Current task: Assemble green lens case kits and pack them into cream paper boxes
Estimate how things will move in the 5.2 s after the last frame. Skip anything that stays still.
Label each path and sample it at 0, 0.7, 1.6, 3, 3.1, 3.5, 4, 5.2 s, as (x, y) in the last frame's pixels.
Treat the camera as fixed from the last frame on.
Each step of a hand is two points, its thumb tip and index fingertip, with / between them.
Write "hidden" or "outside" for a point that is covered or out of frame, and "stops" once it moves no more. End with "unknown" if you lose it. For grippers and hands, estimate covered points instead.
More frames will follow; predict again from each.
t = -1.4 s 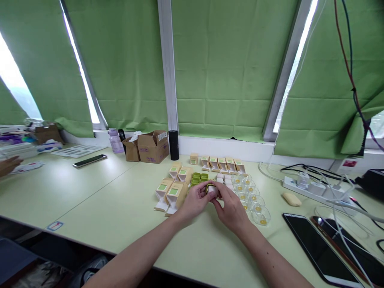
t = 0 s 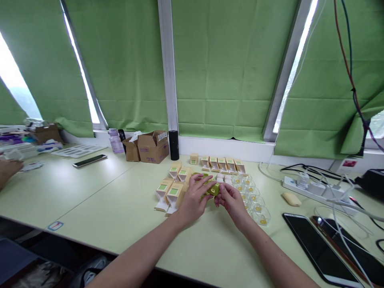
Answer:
green plastic case lid: (214, 190) (209, 183) (202, 177) (199, 174) (198, 173) (198, 169) (201, 167) (203, 174)
small white insert: hidden hidden (206, 182) (202, 178) (203, 177) (202, 173) (205, 171) hidden
clear plastic case base: (262, 217) (262, 217) (262, 217) (219, 183) (219, 184) (219, 184) (218, 187) (214, 188)
left hand: (209, 193)/(217, 182) (210, 186)/(208, 178) (202, 177)/(204, 184) (198, 174)/(200, 181) (198, 174)/(200, 181) (198, 170)/(200, 175) (203, 168)/(203, 170) (202, 177)/(202, 173)
right hand: (220, 185)/(215, 188) (222, 185)/(215, 190) (239, 180)/(242, 178) (225, 179)/(221, 178) (224, 181)/(219, 180) (225, 180)/(219, 181) (212, 192)/(218, 180) (214, 194)/(217, 183)

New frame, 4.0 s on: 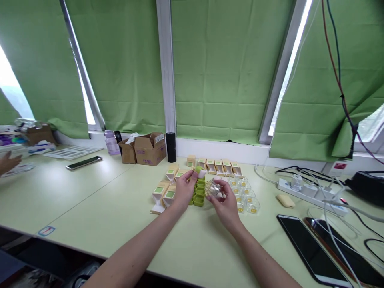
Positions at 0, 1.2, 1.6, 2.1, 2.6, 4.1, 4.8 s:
green plastic case lid: (198, 170) (199, 177) (204, 181) (206, 184) (206, 186) (211, 186) (210, 186)
clear plastic case base: (214, 190) (210, 191) (209, 193) (208, 194) (208, 195) (212, 190) (213, 188)
left hand: (199, 171)/(199, 172) (198, 180)/(199, 175) (203, 184)/(202, 178) (206, 186)/(205, 180) (206, 188)/(205, 181) (209, 193)/(208, 180) (210, 193)/(208, 179)
right hand: (208, 194)/(214, 183) (210, 197)/(213, 186) (208, 198)/(211, 188) (208, 196)/(212, 188) (207, 197)/(211, 188) (213, 190)/(217, 181) (218, 187)/(216, 179)

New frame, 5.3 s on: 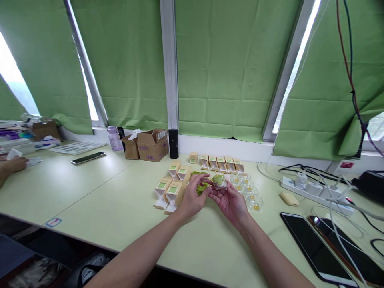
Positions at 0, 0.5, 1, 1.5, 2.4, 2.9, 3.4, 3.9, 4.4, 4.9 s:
green plastic case lid: (218, 180) (213, 181) (210, 183) (216, 196) (218, 203) stops
clear plastic case base: (220, 184) (217, 184) (216, 185) (215, 202) (217, 211) stops
cream paper box: (204, 162) (204, 162) (204, 162) (204, 162) (204, 162) (204, 162) (205, 161) (207, 160) (209, 147) (218, 169)
left hand: (211, 187)/(210, 176) (214, 187)/(209, 174) (217, 194)/(211, 178) (217, 209)/(219, 193) (214, 191)/(214, 182) (205, 173)/(207, 173) (212, 170)/(210, 171) (208, 161)/(207, 160) (208, 180)/(210, 166) (204, 215)/(212, 196)
right hand: (225, 182)/(220, 180) (221, 185)/(222, 176) (227, 182)/(227, 174) (238, 178)/(235, 175) (237, 178)/(234, 175) (237, 178)/(233, 175) (238, 178)/(233, 175) (238, 178)/(233, 175) (230, 176)/(228, 173) (223, 176)/(223, 173)

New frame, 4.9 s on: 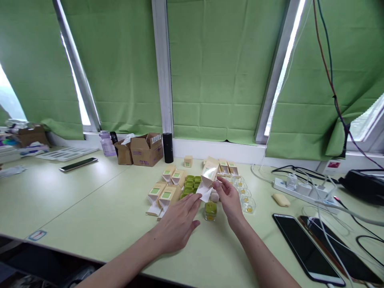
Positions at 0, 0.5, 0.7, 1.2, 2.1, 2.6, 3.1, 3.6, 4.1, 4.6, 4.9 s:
cream paper box: (209, 174) (218, 175) (216, 176) (208, 194) (198, 185) (201, 182) (204, 184) stops
left hand: (197, 221)/(205, 201) (195, 217)/(206, 204) (198, 198)/(200, 182) (198, 189)/(202, 180) (198, 192)/(195, 178) (199, 187)/(193, 176) (199, 188)/(195, 177) (203, 197)/(203, 182) stops
right hand: (215, 181)/(216, 177) (216, 182)/(215, 178) (214, 184)/(217, 177) (215, 193)/(215, 179) (220, 189)/(217, 182) (214, 195)/(210, 181) (217, 191)/(210, 183) (215, 193)/(210, 182) (212, 196)/(209, 184) stops

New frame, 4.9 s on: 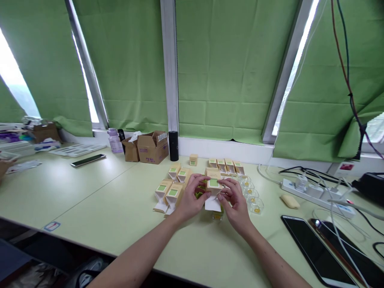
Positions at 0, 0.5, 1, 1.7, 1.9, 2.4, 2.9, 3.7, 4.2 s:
left hand: (211, 192)/(211, 180) (212, 193)/(212, 181) (215, 206)/(214, 177) (212, 196)/(210, 178) stops

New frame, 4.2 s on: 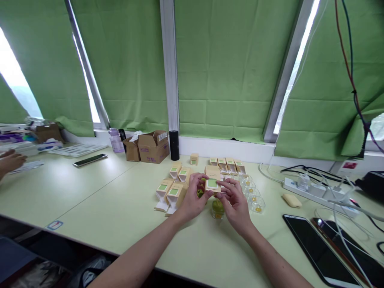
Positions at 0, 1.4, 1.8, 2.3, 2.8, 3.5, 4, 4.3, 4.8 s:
green plastic case lid: (218, 206) (218, 206) (218, 206) (217, 205) (225, 194) (236, 182) (236, 181) (236, 181) (233, 179)
clear plastic case base: (218, 214) (218, 214) (218, 214) (217, 213) (224, 200) (232, 187) (232, 185) (231, 184) (229, 180)
cream paper box: (212, 180) (214, 173) (208, 175) (203, 178) (205, 182) (219, 206) stops
left hand: (213, 189)/(208, 180) (208, 186)/(208, 173) (206, 184)/(199, 169) (204, 183)/(194, 168) (205, 187)/(198, 170) (213, 212)/(218, 189) (215, 208)/(219, 208) (214, 201)/(221, 197) (212, 196)/(216, 183)
right hand: (219, 192)/(217, 183) (218, 195)/(218, 178) (219, 200)/(213, 183) (219, 208)/(217, 200) (225, 199)/(224, 190) (234, 185)/(236, 177) (234, 184)/(237, 176) stops

